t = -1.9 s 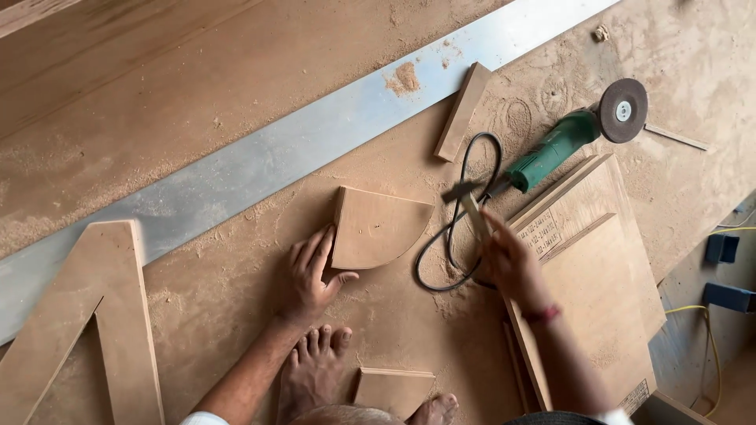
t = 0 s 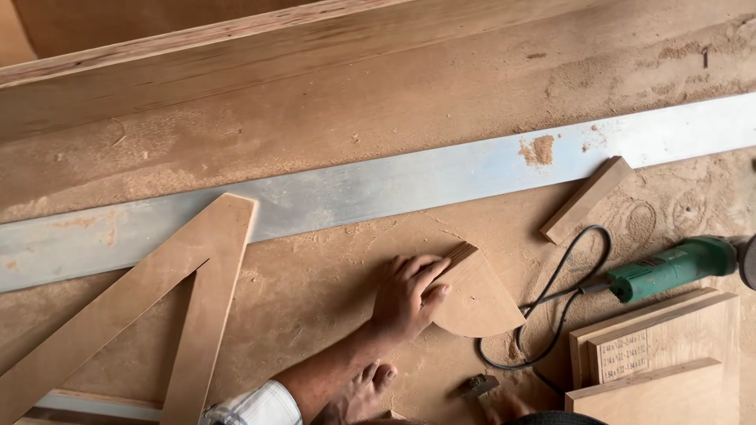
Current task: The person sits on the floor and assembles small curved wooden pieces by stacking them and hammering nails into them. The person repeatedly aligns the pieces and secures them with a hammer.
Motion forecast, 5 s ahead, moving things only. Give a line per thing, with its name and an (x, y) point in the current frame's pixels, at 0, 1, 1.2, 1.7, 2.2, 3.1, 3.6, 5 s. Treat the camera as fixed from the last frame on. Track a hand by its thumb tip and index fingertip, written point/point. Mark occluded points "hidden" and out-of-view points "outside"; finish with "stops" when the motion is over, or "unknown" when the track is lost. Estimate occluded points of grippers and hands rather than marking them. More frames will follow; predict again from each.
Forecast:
stack of quarter-circle plywood pieces: (472, 295) (482, 319) (481, 322) (480, 319) (488, 321) (484, 299) (482, 297) (490, 267)
wooden-handled hammer: (489, 399) (492, 388) (492, 388) (492, 388) (492, 388) (547, 380) (545, 369) (549, 359)
left hand: (446, 288)/(444, 262) (441, 313)/(439, 302) (445, 316)/(438, 298) (439, 296)/(434, 286) (480, 346)/(482, 296) (485, 327)/(474, 275) (482, 324)/(474, 273) (491, 256)/(492, 209)
right hand: (498, 413)/(508, 400) (516, 362)/(530, 342) (509, 365)/(526, 347) (501, 376)/(527, 356) (508, 362)/(518, 340) (536, 390)/(552, 348) (532, 383)/(541, 341) (534, 363)/(529, 353)

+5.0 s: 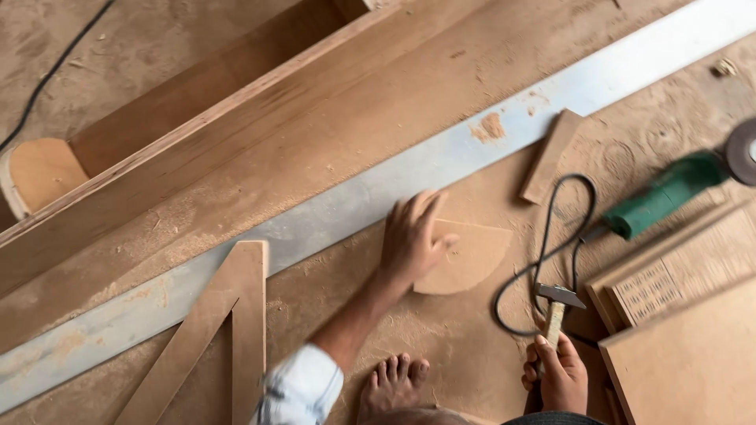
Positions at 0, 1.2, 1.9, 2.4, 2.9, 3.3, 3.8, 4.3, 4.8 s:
stack of quarter-circle plywood pieces: (461, 255) (443, 269) (440, 273) (437, 283) (437, 287) (441, 298) (435, 304) (430, 303) (424, 297)
wooden-handled hammer: (552, 331) (498, 256) (544, 260) (524, 293) (501, 326) (530, 369) (524, 373) (522, 368) (507, 372)
left hand: (460, 245)/(446, 201) (395, 299)/(399, 281) (404, 310)/(396, 274) (409, 306)/(393, 272) (441, 297)/(417, 248) (432, 264)/(423, 251) (428, 262)/(415, 261) (419, 264)/(412, 262) (399, 292)/(385, 263)
right hand: (542, 338)/(538, 329) (495, 251)/(500, 243) (554, 274)/(538, 246) (528, 308)/(524, 277) (486, 326)/(485, 321) (521, 361)/(521, 336) (513, 362)/(516, 336) (517, 358)/(527, 331) (496, 362)/(500, 347)

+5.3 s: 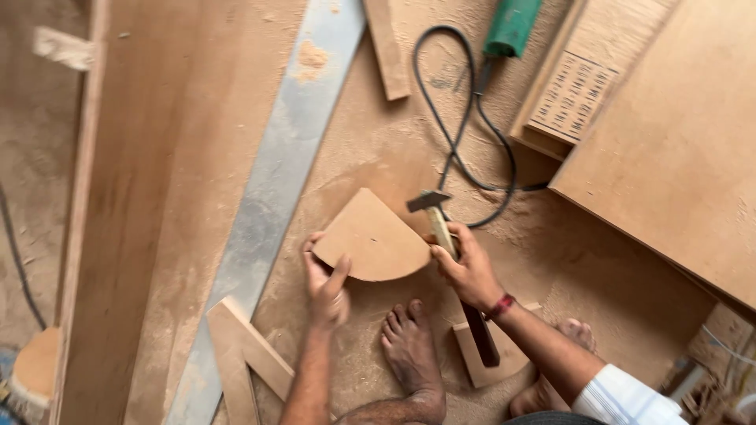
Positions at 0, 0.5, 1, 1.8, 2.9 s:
stack of quarter-circle plywood pieces: (371, 240) (387, 225) (377, 223) (375, 224) (364, 224)
wooden-handled hammer: (450, 254) (478, 248) (416, 283) stops
left hand: (357, 262)/(323, 229) (387, 252)/(365, 210) (373, 255)/(351, 213) (364, 260)/(339, 215) (355, 256)/(334, 213)
right hand: (433, 250)/(435, 232) (477, 265)/(472, 220) (421, 293)/(415, 253) (411, 293)/(410, 250) (402, 296)/(397, 277)

